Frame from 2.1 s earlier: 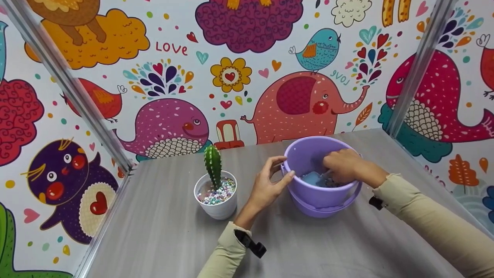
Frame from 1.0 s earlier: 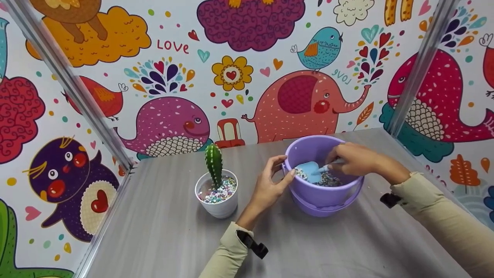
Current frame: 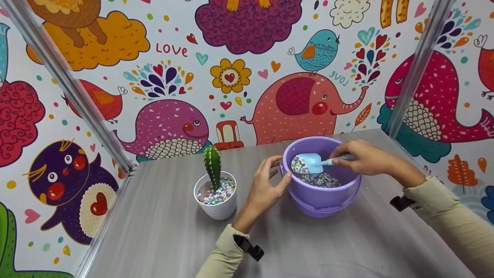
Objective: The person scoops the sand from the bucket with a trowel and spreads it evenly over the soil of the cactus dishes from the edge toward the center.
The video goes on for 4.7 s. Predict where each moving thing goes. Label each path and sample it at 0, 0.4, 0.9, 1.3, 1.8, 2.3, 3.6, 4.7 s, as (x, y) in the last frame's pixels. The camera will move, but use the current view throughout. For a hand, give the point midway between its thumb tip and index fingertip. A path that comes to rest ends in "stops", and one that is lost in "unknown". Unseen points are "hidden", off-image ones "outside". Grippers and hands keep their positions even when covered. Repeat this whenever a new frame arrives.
light blue trowel: (313, 163) (309, 160) (306, 157) (292, 160) (274, 164) (257, 164) (241, 170) (240, 170)
left hand: (287, 169) (275, 168) (243, 171) (218, 174) (201, 175) (205, 183) (213, 191) (213, 191)
right hand: (331, 167) (328, 164) (323, 161) (309, 164) (291, 167) (275, 168) (256, 171) (254, 170)

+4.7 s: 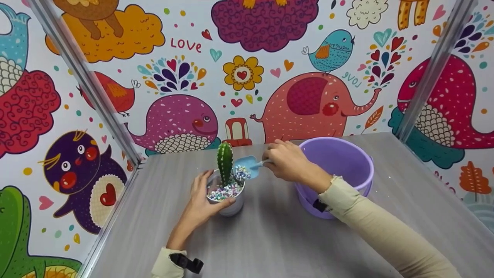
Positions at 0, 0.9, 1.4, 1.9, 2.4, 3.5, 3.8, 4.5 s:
light blue trowel: (249, 167) (250, 165) (247, 175) (247, 176) (246, 176) (250, 166) (249, 162) (247, 161)
right hand: (264, 168) (263, 167) (259, 175) (258, 176) (256, 176) (261, 167) (259, 164) (257, 164)

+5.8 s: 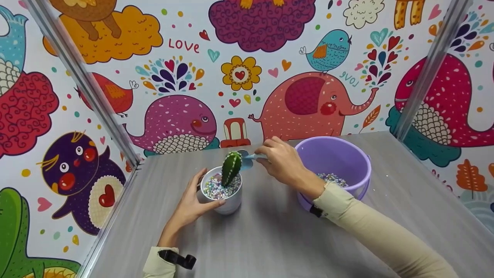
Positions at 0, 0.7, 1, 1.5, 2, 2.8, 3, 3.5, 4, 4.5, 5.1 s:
light blue trowel: (246, 159) (271, 148) (295, 143) (322, 155) (325, 169) (319, 177) (319, 178) (317, 177) (319, 171) (321, 166) (323, 162)
left hand: (213, 187) (218, 175) (239, 181) (272, 177) (296, 166) stops
right hand: (255, 161) (285, 153) (312, 149) (338, 159) (334, 168) (336, 175) (331, 180) (330, 179) (332, 174) (337, 170) (339, 168)

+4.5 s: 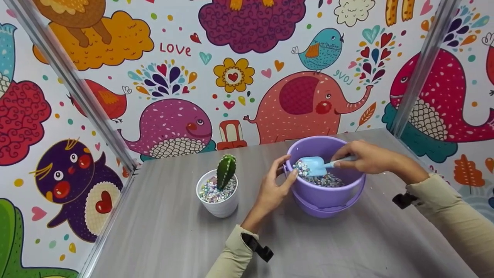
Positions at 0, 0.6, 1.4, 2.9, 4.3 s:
light blue trowel: (316, 166) (318, 162) (302, 154) (258, 167) (244, 169)
left hand: (293, 167) (293, 167) (261, 161) (218, 188) (218, 189)
right hand: (332, 170) (334, 167) (319, 160) (274, 169) (256, 173)

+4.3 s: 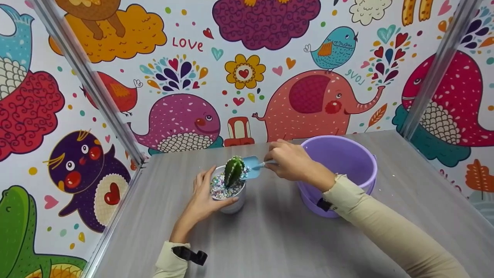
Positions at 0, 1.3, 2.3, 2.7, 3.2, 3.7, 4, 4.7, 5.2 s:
light blue trowel: (252, 166) (252, 163) (249, 162) (249, 162) (246, 160) (244, 159) (242, 159) (248, 156) (263, 149)
right hand: (265, 170) (266, 165) (264, 164) (264, 162) (261, 161) (258, 159) (258, 158) (264, 157) (280, 155)

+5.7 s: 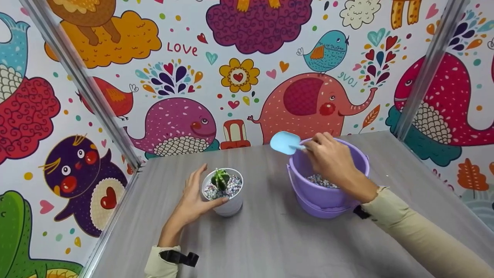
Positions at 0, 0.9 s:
light blue trowel: (287, 144) (319, 153)
left hand: (216, 184) (208, 169)
right hand: (302, 152) (337, 162)

